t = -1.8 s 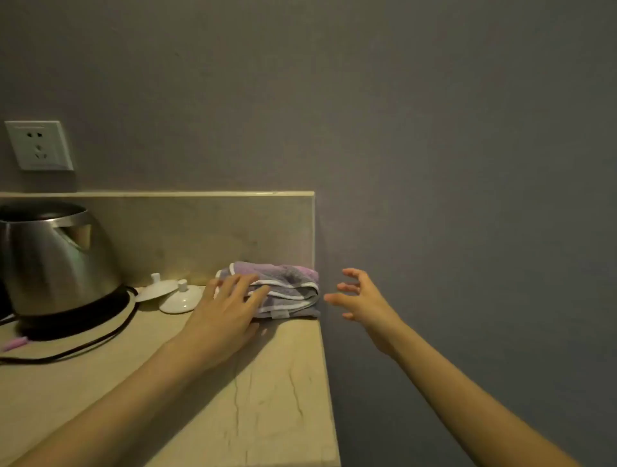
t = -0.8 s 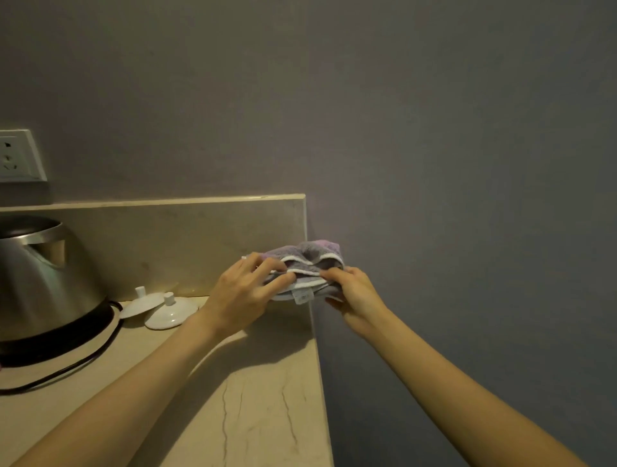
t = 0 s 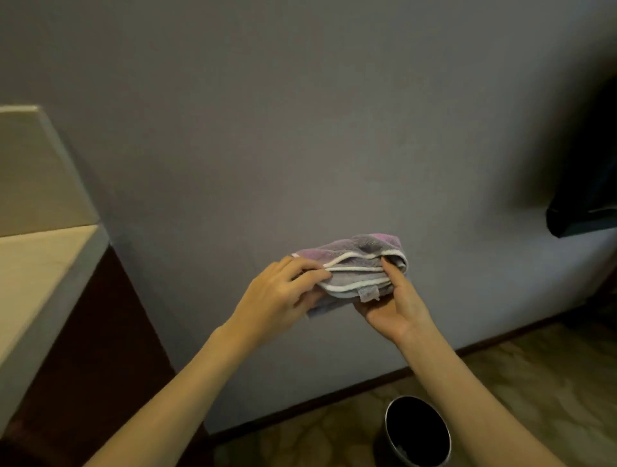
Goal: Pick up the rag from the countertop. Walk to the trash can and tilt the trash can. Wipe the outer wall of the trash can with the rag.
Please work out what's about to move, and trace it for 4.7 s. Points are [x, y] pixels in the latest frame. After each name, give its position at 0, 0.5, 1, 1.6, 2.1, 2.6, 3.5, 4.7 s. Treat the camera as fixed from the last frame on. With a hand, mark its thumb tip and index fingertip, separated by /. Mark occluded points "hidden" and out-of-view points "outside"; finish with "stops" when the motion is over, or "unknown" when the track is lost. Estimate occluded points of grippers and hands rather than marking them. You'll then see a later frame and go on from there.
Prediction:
purple-gray rag with white trim: [351, 270] [451, 379] [495, 441] outside outside outside outside outside
black trash can with silver rim: [415, 435] [415, 435] [415, 435] [415, 435] [415, 435] [415, 435] [413, 453] [401, 449]
left hand: [318, 290]/[324, 274] [370, 362]/[383, 367] [395, 392]/[407, 397] outside [410, 448]/[415, 448] [428, 466]/[427, 455] [427, 441]/[426, 445] [396, 414]/[401, 421]
right hand: [375, 261]/[363, 259] [468, 347]/[455, 352] [513, 421]/[506, 427] outside outside outside outside outside/[440, 463]

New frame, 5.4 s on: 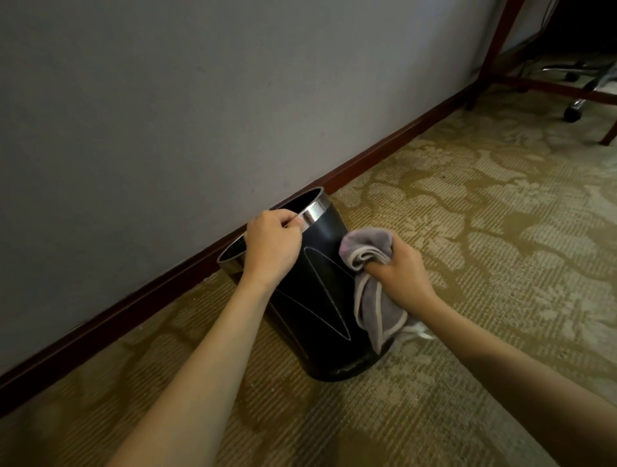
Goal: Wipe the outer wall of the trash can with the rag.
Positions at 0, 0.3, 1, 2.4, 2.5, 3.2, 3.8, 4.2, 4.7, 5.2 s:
purple-gray rag with white trim: [375, 284] [372, 292] [368, 280] [392, 288] [378, 264] [388, 323] [376, 326] [377, 304] [387, 317] [367, 281]
black trash can with silver rim: [307, 287] [297, 286] [309, 288] [319, 288] [322, 288] [308, 284] [307, 284] [312, 284] stops
left hand: [296, 219]/[306, 233] [280, 215]/[289, 228] [304, 218]/[309, 234] [336, 222]/[336, 225] [341, 224]/[337, 229] [300, 211]/[301, 214] [301, 215]/[303, 212] [325, 222]/[330, 227] [315, 214]/[323, 217] [331, 219]/[330, 228]
right hand: [361, 259]/[366, 243] [361, 279]/[365, 267] [356, 260]/[361, 255] [380, 265]/[387, 261] [365, 242]/[375, 241] [373, 306]/[375, 296] [361, 314]/[355, 301] [368, 287]/[371, 279] [374, 305]/[370, 293] [354, 266]/[356, 255]

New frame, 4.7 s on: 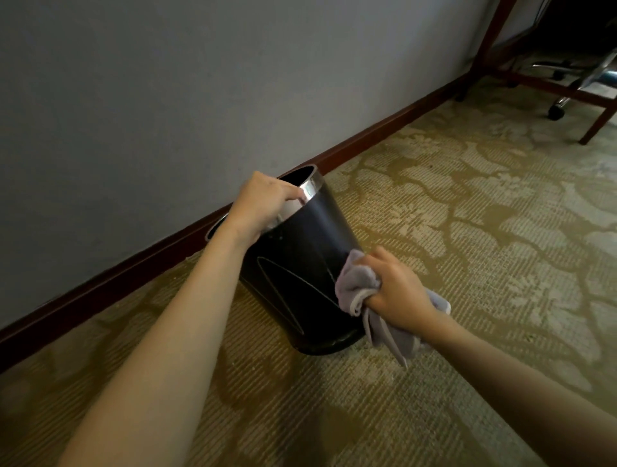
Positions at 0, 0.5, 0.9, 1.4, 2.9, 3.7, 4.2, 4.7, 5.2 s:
purple-gray rag with white trim: [369, 299] [352, 262] [347, 289] [366, 294] [398, 293] [360, 242] [383, 324] [349, 235] [379, 324]
black trash can with silver rim: [294, 262] [299, 263] [290, 260] [294, 258] [316, 248] [306, 262] [297, 260] stops
left hand: [303, 192]/[311, 195] [320, 198]/[318, 208] [295, 189]/[300, 195] [298, 187]/[302, 187] [253, 223]/[271, 223] [254, 206]/[271, 219] [234, 206]/[251, 214] [268, 207]/[287, 215] [252, 205]/[266, 204]
right hand: [357, 286]/[354, 275] [340, 247]/[343, 235] [340, 286]/[332, 261] [355, 284]/[352, 269] [386, 274]/[380, 260] [350, 217]/[350, 205] [368, 306]/[365, 293] [335, 208]/[344, 198] [370, 305]/[366, 295]

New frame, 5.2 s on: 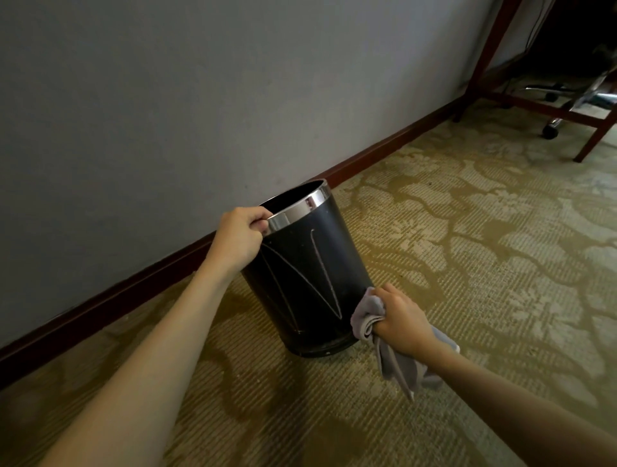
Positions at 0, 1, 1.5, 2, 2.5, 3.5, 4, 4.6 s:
purple-gray rag with white trim: [382, 335] [386, 349] [362, 266] [368, 327] [339, 257] [354, 280] [385, 317] [374, 279]
black trash can with silver rim: [305, 271] [313, 273] [314, 270] [305, 265] [304, 265] [309, 269] [325, 270] [321, 267]
left hand: [260, 220]/[274, 220] [285, 221]/[301, 224] [298, 220]/[314, 225] [280, 216]/[289, 207] [289, 220]/[301, 214] [311, 228]/[323, 224] [337, 227]/[339, 244] [316, 236]/[317, 221]
right hand: [373, 317]/[368, 307] [376, 337]/[369, 324] [355, 255]/[358, 239] [358, 325]/[355, 307] [335, 247]/[335, 233] [348, 274]/[350, 256] [381, 310]/[380, 291] [363, 264]/[371, 252]

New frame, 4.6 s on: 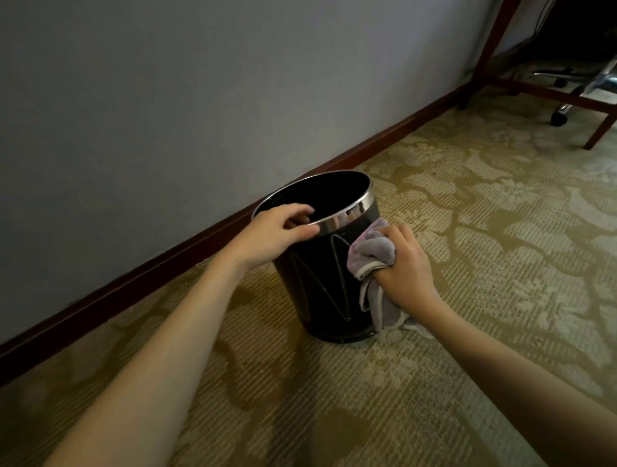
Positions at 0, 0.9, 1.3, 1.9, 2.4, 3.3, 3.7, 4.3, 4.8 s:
purple-gray rag with white trim: [376, 270] [391, 302] [372, 238] [376, 285] [374, 333] [377, 330] [347, 261] [375, 325] [333, 254]
black trash can with silver rim: [322, 258] [316, 276] [311, 272] [305, 266] [298, 259] [298, 258] [302, 260] [298, 258] [302, 261]
left hand: [317, 227]/[319, 211] [290, 236]/[298, 246] [285, 230]/[293, 240] [282, 220]/[289, 230] [255, 217]/[261, 229] [258, 217]/[269, 225] [281, 218]/[290, 229] [265, 219]/[274, 231] [289, 226]/[295, 237]
right hand: [365, 254]/[373, 243] [376, 281]/[381, 271] [358, 213]/[359, 211] [365, 260]/[371, 251] [364, 308]/[363, 292] [364, 301]/[362, 286] [343, 237]/[346, 224] [365, 308]/[362, 292] [334, 254]/[333, 238]

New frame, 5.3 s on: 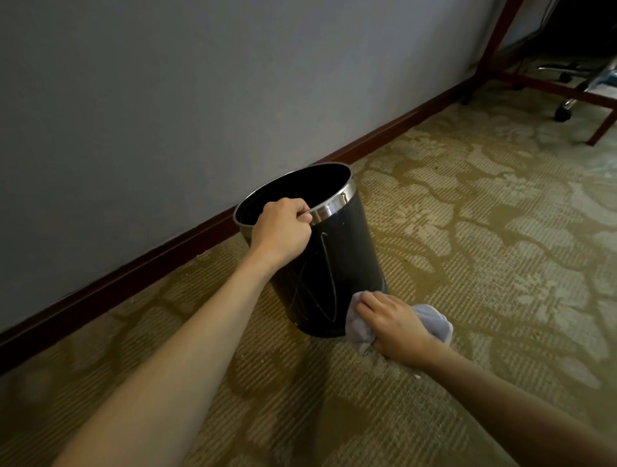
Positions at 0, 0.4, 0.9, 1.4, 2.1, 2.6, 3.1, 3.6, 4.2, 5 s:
purple-gray rag with white trim: [378, 330] [397, 281] [339, 234] [381, 288] [396, 292] [355, 226] [416, 301] [373, 241] [429, 292] [427, 311]
black trash can with silver rim: [312, 252] [325, 277] [324, 280] [304, 274] [309, 273] [337, 275] [326, 268] [344, 271] [340, 270] [327, 265]
left hand: [304, 214]/[311, 226] [310, 206]/[316, 219] [287, 208]/[291, 214] [265, 187]/[268, 217] [235, 232]/[250, 238] [275, 226]/[291, 226] [274, 218]/[283, 214] [300, 219]/[314, 214] [296, 218]/[311, 215] [273, 214]/[282, 212]
right hand: [365, 336]/[359, 319] [388, 273]/[396, 257] [326, 216]/[326, 198] [369, 266]/[376, 256] [387, 274]/[385, 262] [345, 202]/[348, 185] [402, 274]/[399, 263] [362, 211]/[364, 202] [399, 255]/[403, 253] [403, 277]/[406, 265]

